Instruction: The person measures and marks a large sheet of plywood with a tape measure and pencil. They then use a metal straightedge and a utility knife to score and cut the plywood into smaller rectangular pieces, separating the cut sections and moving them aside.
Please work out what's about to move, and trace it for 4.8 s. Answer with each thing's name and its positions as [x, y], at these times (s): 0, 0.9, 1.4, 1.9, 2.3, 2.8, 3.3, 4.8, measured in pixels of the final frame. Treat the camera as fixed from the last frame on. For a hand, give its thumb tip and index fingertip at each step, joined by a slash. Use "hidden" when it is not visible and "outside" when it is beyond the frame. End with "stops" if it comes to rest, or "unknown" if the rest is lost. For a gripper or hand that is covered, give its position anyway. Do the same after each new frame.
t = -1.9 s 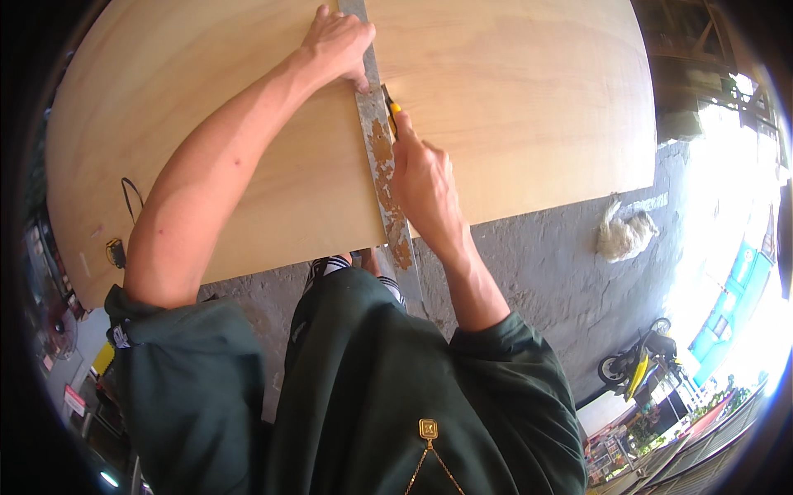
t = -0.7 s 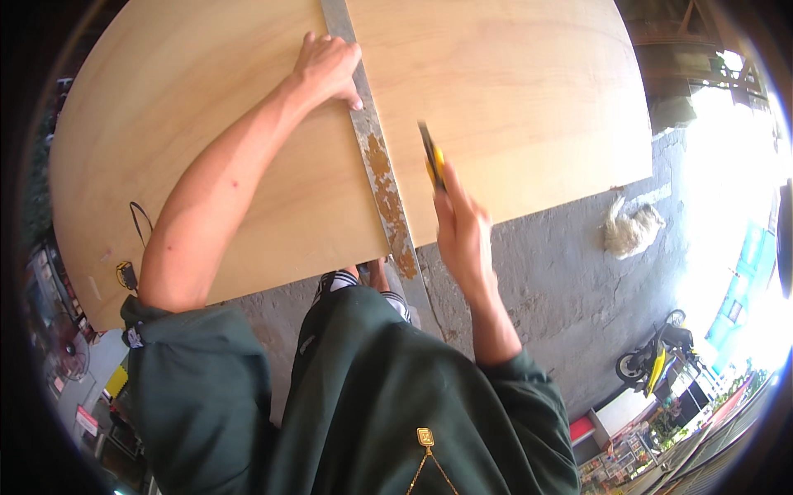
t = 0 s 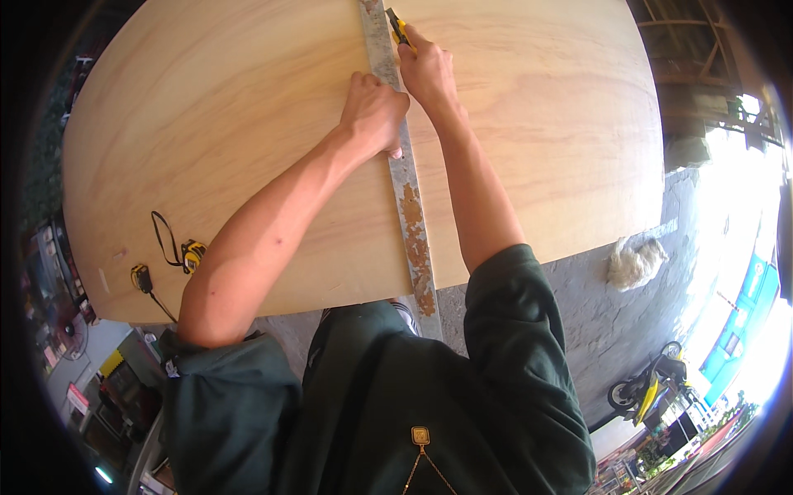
yellow and black utility knife: [401, 33] [416, 136] [438, 260] [467, 332] [502, 292] [516, 215] [426, 56] [415, 54]
long rusty metal straightedge: [399, 144] [397, 143] [390, 133] [388, 125] [454, 124] [533, 91] stops
left hand: [391, 155]/[381, 119] [386, 146]/[378, 107] [382, 145]/[370, 106] [385, 138]/[373, 84] [464, 122]/[427, 75] [299, 107]/[265, 86] [304, 112]/[269, 90] [305, 113]/[269, 91]
right hand: [403, 47]/[408, 28] [424, 172]/[427, 138] [440, 293]/[446, 264] [458, 349]/[474, 326] [494, 304]/[513, 289] [517, 211]/[510, 208] [414, 40]/[421, 41] [400, 36]/[410, 33]

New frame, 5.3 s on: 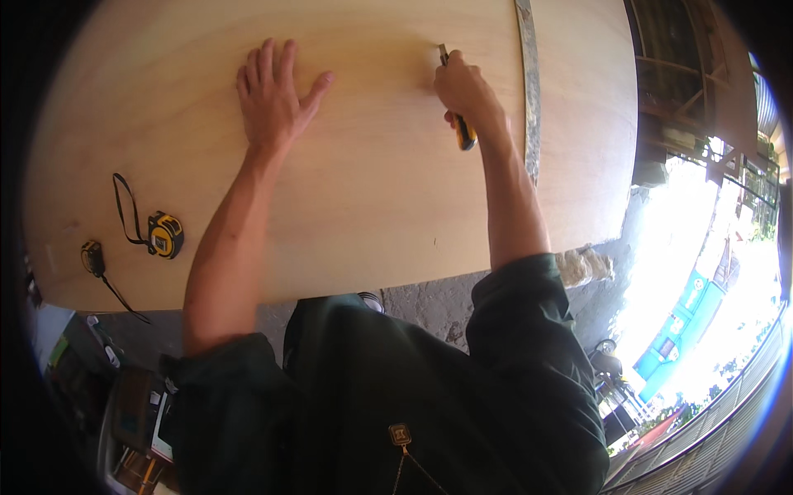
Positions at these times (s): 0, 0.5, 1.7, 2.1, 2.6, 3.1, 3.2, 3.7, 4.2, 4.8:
yellow and black utility knife: [456, 101] [441, 223] [462, 53] [452, 42] [454, 42] [455, 74] [454, 104] [438, 273] [485, 201] [451, 43]
right hand: [447, 75]/[450, 78] [436, 228]/[445, 225] [456, 32]/[459, 37] [448, 24]/[452, 20] [448, 24]/[451, 17] [448, 53]/[450, 53] [448, 83]/[450, 82] [433, 281]/[442, 272] [476, 200]/[486, 201] [448, 20]/[448, 22]

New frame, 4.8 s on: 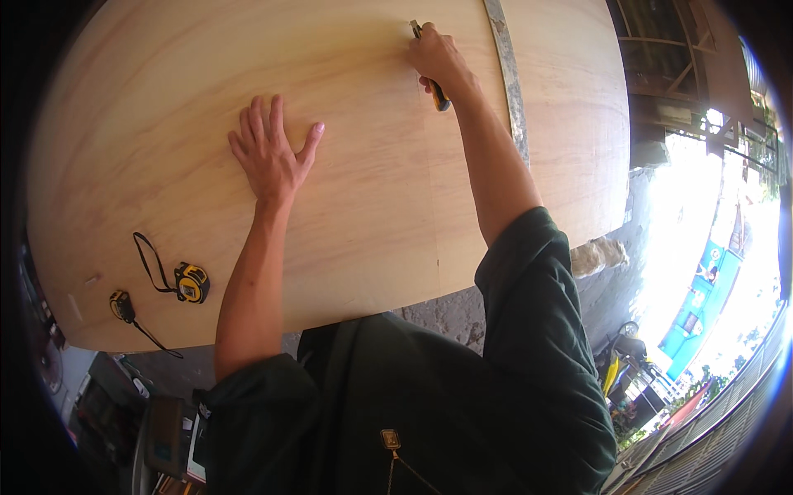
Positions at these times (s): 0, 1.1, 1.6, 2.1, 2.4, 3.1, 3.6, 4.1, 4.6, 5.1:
yellow and black utility knife: [430, 69] [437, 108] [442, 237] [477, 358] [461, 293] [454, 274] [450, 267] [455, 258] [433, 104] [429, 64]
large plywood sheet: [332, 121] [332, 121] [332, 121] [332, 121] [332, 121] [305, 124] [306, 122] [310, 116] stops
left hand: [317, 125]/[279, 97] [317, 123]/[278, 97] [306, 113]/[265, 88] [301, 127]/[269, 106] [377, 298]/[375, 296] [305, 275]/[320, 271] [302, 267]/[320, 272] [299, 284]/[258, 272] [299, 269]/[259, 246] [302, 272]/[261, 248]
right hand: [423, 48]/[424, 48] [422, 88]/[431, 88] [437, 240]/[446, 237] [471, 350]/[475, 351] [454, 277]/[467, 281] [445, 264]/[462, 258] [441, 257]/[457, 255] [455, 241]/[456, 241] [427, 76]/[433, 80] [422, 43]/[422, 47]

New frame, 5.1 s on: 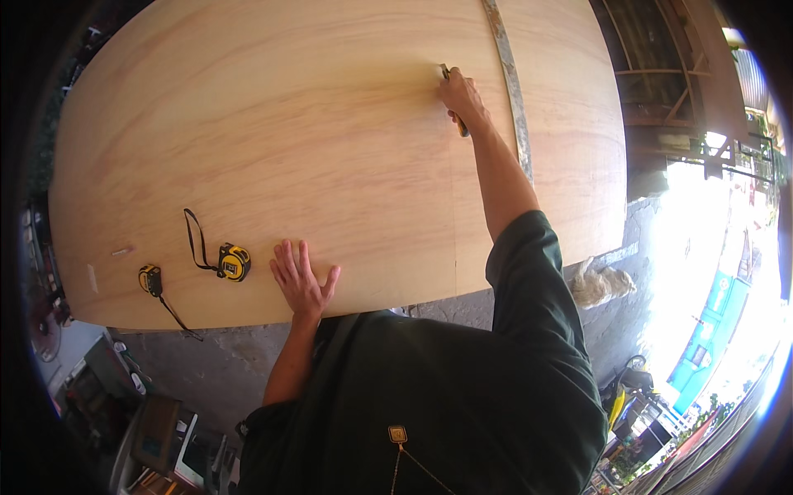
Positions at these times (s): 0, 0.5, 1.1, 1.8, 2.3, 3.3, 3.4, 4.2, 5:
yellow and black utility knife: [454, 100] [457, 101] [469, 193] [468, 301] [463, 303] [479, 288] [477, 281] [486, 323] [453, 397]
large plywood sheet: [347, 134] [347, 134] [347, 134] [347, 134] [347, 134] [349, 155] [352, 153] [352, 165] [456, 220]
left hand: [336, 268]/[302, 242] [336, 267]/[301, 243] [336, 263]/[302, 239] [335, 261]/[302, 236] [332, 259]/[299, 235] [331, 274]/[339, 277] [333, 273]/[339, 276] [373, 297]/[354, 284] [488, 270]/[505, 235]
right hand: [449, 83]/[448, 86] [450, 85]/[451, 86] [461, 174]/[463, 176] [462, 290]/[468, 289] [458, 310]/[466, 306] [468, 274]/[488, 273] [466, 270]/[487, 269] [497, 310]/[493, 297] [468, 391]/[467, 382]

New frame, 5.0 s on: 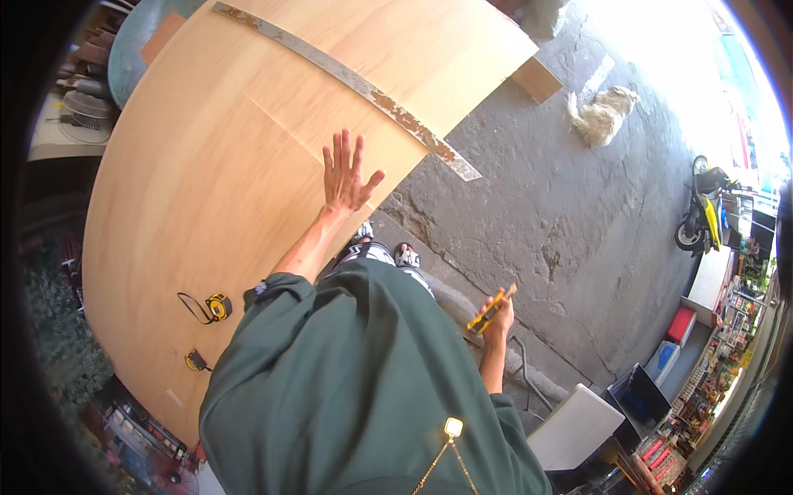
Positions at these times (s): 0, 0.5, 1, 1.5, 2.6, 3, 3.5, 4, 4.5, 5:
yellow and black utility knife: [492, 309] [492, 320] [513, 305] [542, 282] [571, 52] [516, 0] outside outside outside [168, 54]
long rusty metal straightedge: [354, 83] [354, 83] [354, 83] [354, 83] [354, 83] [354, 83] [354, 83] [354, 83] [354, 83] [300, 81]
left hand: [384, 170]/[364, 132] [380, 141]/[352, 113] [673, 206]/[645, 175] [755, 215]/[756, 181] [559, 44]/[545, 42] outside outside outside outside [247, 40]/[282, 34]
right hand: [502, 295]/[499, 286] [499, 309]/[496, 308] [517, 296]/[517, 295] [537, 274]/[538, 276] [565, 48]/[564, 47] outside/[511, 1] outside outside outside [173, 48]/[162, 61]

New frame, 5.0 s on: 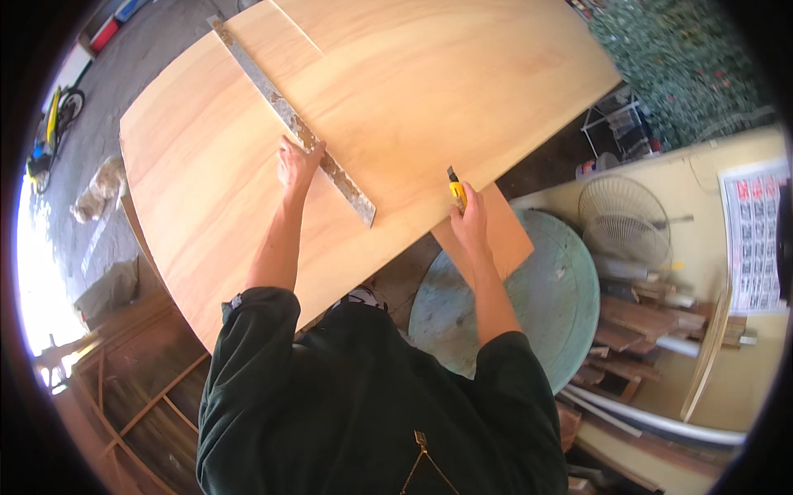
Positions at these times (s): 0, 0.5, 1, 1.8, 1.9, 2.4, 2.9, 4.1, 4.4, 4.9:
yellow and black utility knife: [458, 196] [458, 128] [466, 139] stops
long rusty metal straightedge: [289, 116] [292, 122] [383, 128] [366, 115] [365, 116] [362, 122] [359, 129] [359, 117] [360, 118] [367, 109]
left hand: [323, 147]/[282, 139] [323, 143]/[288, 139] [345, 143]/[298, 139] [355, 109]/[325, 105] [355, 109]/[324, 106] [351, 108]/[320, 103] [348, 105]/[320, 101] [352, 110]/[321, 107] [352, 110]/[321, 107] [361, 145]/[344, 109]
right hand: [454, 209]/[466, 186] [454, 137]/[465, 117] [440, 246]/[445, 221] stops

